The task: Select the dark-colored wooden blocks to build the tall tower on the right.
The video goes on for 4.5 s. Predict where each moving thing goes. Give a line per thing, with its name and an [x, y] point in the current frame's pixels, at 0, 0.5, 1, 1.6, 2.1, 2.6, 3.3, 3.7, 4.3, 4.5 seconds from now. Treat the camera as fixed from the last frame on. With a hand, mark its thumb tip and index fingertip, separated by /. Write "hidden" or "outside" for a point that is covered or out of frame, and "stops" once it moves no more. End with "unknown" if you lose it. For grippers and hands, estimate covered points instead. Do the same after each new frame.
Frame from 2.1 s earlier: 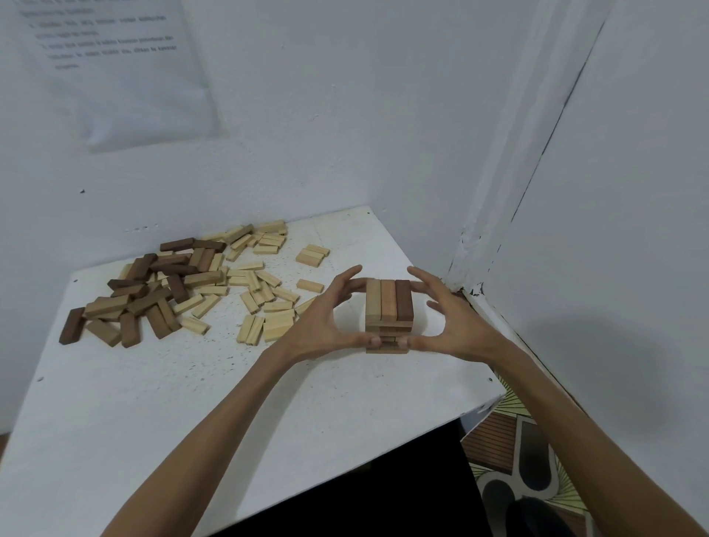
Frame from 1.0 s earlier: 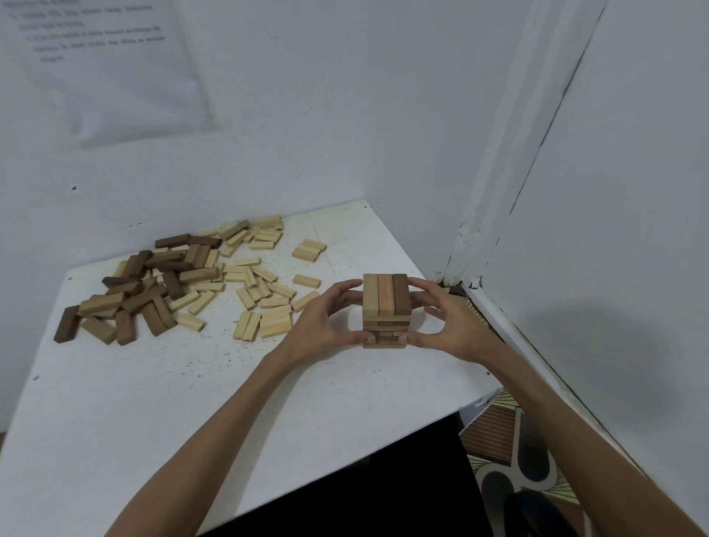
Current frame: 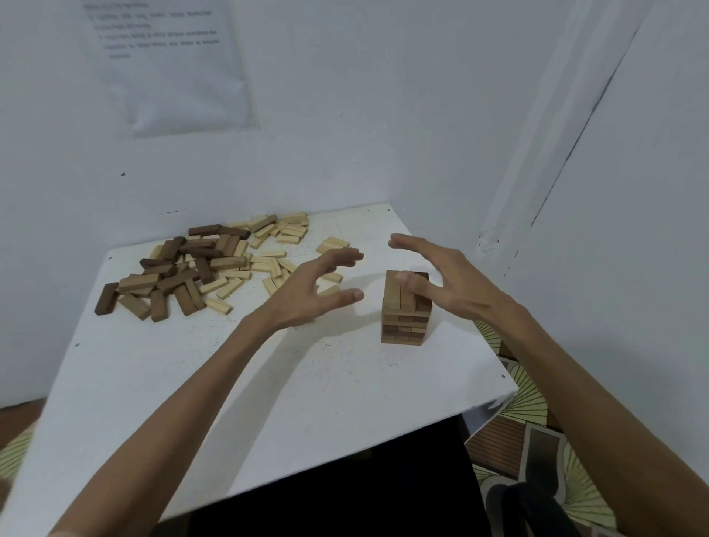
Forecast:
reddish-brown wooden block: [158, 304] [158, 304] hidden hidden hidden [179, 321] [224, 351] [242, 354] [248, 349] [248, 350]
pair of brown wooden blocks: [189, 297] [189, 297] [189, 297] [183, 294] [189, 296] [225, 314] [259, 365] [255, 369] stops
left hand: [364, 290]/[359, 253] [286, 288]/[285, 256] [187, 306]/[188, 281] [159, 318]/[153, 315] [163, 318]/[158, 317] [174, 336]/[173, 326] [215, 363]/[220, 358] [240, 368]/[237, 337] [240, 388]/[237, 348] [242, 390]/[237, 347]
right hand: [397, 274]/[393, 238] [309, 292]/[302, 251] [218, 303]/[207, 274] [173, 305]/[184, 288] [193, 311]/[195, 290] [227, 329]/[225, 307] [261, 380]/[255, 350] [257, 382]/[256, 324] [258, 384]/[253, 340] [259, 384]/[253, 342]

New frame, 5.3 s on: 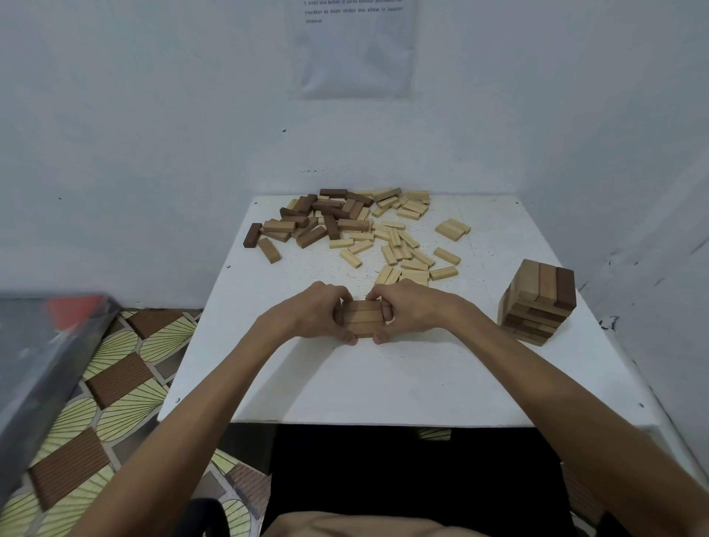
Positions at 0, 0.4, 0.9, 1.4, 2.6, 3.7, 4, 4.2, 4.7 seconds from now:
reddish-brown wooden block: [362, 306] [363, 306] [362, 305] [363, 306] [526, 247] [554, 264] stops
pair of brown wooden blocks: [362, 322] [363, 323] [363, 323] [364, 324] [528, 265] [556, 280] stops
left hand: [357, 339]/[351, 304] [357, 341]/[350, 306] [354, 344]/[351, 305] [353, 340]/[348, 317] [507, 276]/[510, 251] [531, 289]/[535, 265] stops
right hand: [373, 338]/[368, 302] [374, 339]/[369, 303] [374, 336]/[369, 301] [379, 335]/[372, 312] [542, 283]/[538, 254] [571, 299]/[569, 271] stops

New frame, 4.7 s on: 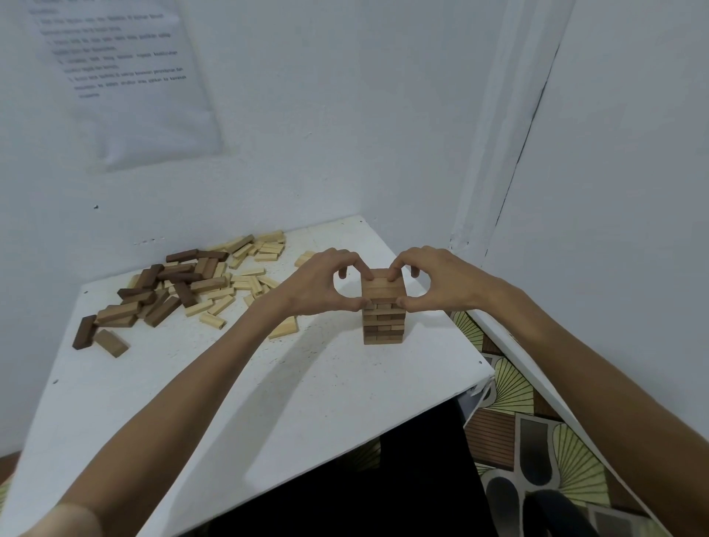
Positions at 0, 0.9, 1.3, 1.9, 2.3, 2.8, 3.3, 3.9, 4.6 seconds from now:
brown wooden block: [162, 311] [162, 311] [162, 311] [162, 311] [162, 311] [163, 306] [168, 311] [167, 310] [195, 383]
dark brown wooden block: [184, 293] [184, 293] [184, 293] [184, 293] [184, 293] [181, 291] [196, 279] [206, 283] [241, 368]
tan wooden block: [208, 283] [208, 283] [208, 283] hidden hidden hidden hidden [204, 291] [235, 381]
left hand: [369, 301]/[370, 277] [370, 302]/[368, 275] [354, 279]/[350, 259] [224, 321]/[223, 298] [155, 338]/[151, 328] [158, 321]/[160, 316] [154, 319]/[161, 302] [158, 322]/[162, 306] [186, 402]/[191, 388]
right hand: [398, 301]/[391, 277] [400, 302]/[395, 272] [383, 281]/[376, 248] [248, 313]/[239, 284] [198, 317]/[189, 296] [175, 300]/[188, 298] [205, 278]/[201, 274] [213, 287]/[208, 273] [251, 380]/[244, 360]

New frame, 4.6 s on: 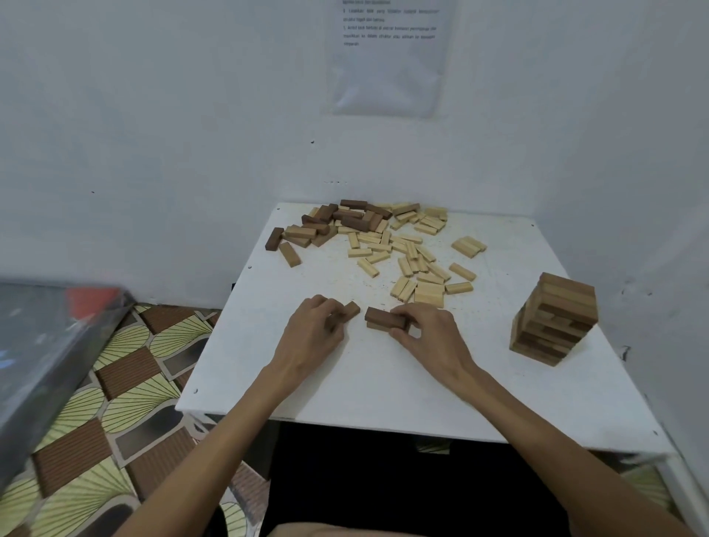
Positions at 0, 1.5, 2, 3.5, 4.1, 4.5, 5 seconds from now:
brown wooden block: [346, 313] [370, 327] [372, 328] [530, 272] [552, 282] stops
dark brown wooden block: [384, 318] [399, 328] [399, 328] [574, 279] [597, 291] stops
tan wooden block: [381, 327] [385, 328] [386, 329] [552, 275] [575, 287] stops
left hand: [336, 325]/[343, 316] [378, 347]/[378, 303] [383, 348]/[381, 306] [540, 296]/[548, 246] [569, 305]/[569, 254] stops
right hand: [393, 332]/[392, 312] [386, 352]/[393, 297] [390, 353]/[392, 303] [552, 300]/[563, 250] [578, 308]/[586, 263] stops

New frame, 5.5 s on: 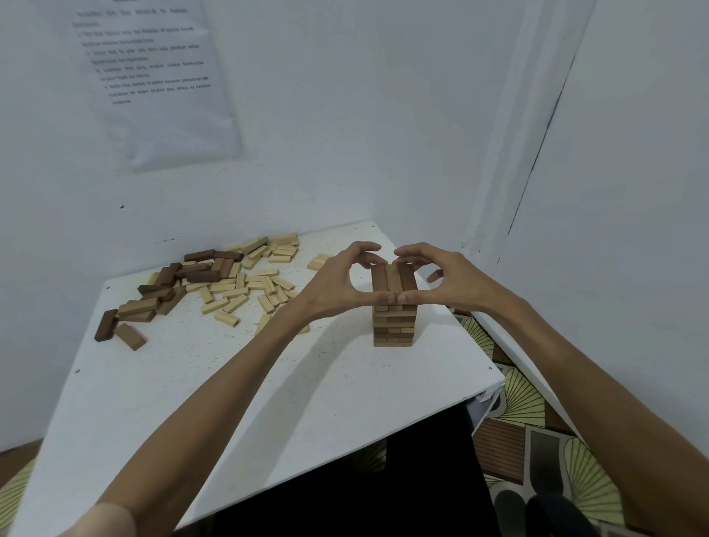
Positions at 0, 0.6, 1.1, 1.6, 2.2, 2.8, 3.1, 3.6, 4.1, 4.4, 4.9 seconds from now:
dark reddish-brown wooden block: [105, 324] [105, 324] [105, 324] [105, 324] [105, 324] [105, 324] [105, 324] [105, 324] [103, 321] [107, 322] [120, 327]
medium brown wooden block: [131, 335] [131, 335] [131, 335] [131, 335] [131, 335] [131, 335] [131, 335] [131, 335] [131, 335] [131, 335] [109, 329]
light brown wooden block: [137, 307] [137, 307] [137, 307] [137, 307] [137, 307] [137, 307] [137, 307] [137, 307] [130, 310] [134, 313] [173, 330]
left hand: [394, 296]/[381, 251] [383, 290]/[375, 256] [391, 303]/[382, 261] [392, 304]/[381, 261] [384, 291]/[366, 244] [262, 293]/[261, 277] [200, 321]/[196, 303] [128, 348]/[125, 336] [103, 318]/[103, 318] [108, 325]/[107, 328] [127, 339]/[127, 335]
right hand: [400, 296]/[397, 254] [400, 293]/[396, 255] [402, 299]/[396, 260] [400, 298]/[397, 255] [399, 269]/[394, 244] [286, 286]/[279, 255] [229, 313]/[217, 284] [160, 326]/[151, 310] [146, 309]/[143, 301] [151, 308]/[144, 302] [185, 331]/[182, 324]

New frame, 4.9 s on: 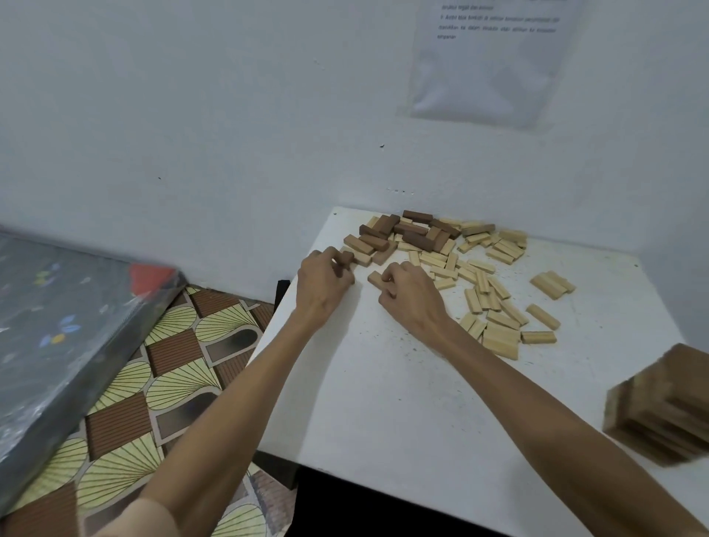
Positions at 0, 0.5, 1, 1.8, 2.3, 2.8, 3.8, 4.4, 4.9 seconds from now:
dark reddish-brown wooden block: [343, 259] [361, 278] [433, 359] [438, 365] [437, 358] [440, 357] [442, 361] [535, 314] [691, 327]
medium brown wooden block: [335, 256] [352, 269] [418, 361] [440, 375] [438, 370] [438, 368] [441, 371] [530, 322] [676, 336]
light brown wooden block: [380, 282] [392, 299] [447, 385] [450, 394] [442, 388] [440, 386] [443, 388] [535, 341] [688, 360]
left hand: [345, 272]/[347, 269] [359, 294]/[358, 282] [423, 376]/[428, 364] [444, 407]/[438, 358] [434, 401]/[423, 354] [429, 400]/[425, 354] [430, 400]/[426, 370] [520, 351]/[514, 318] [655, 357]/[659, 325]
right hand: [390, 289]/[389, 281] [402, 306]/[401, 294] [459, 398]/[454, 378] [452, 403]/[460, 342] [448, 401]/[445, 349] [446, 401]/[448, 352] [460, 404]/[450, 368] [553, 360]/[545, 326] outside/[707, 340]

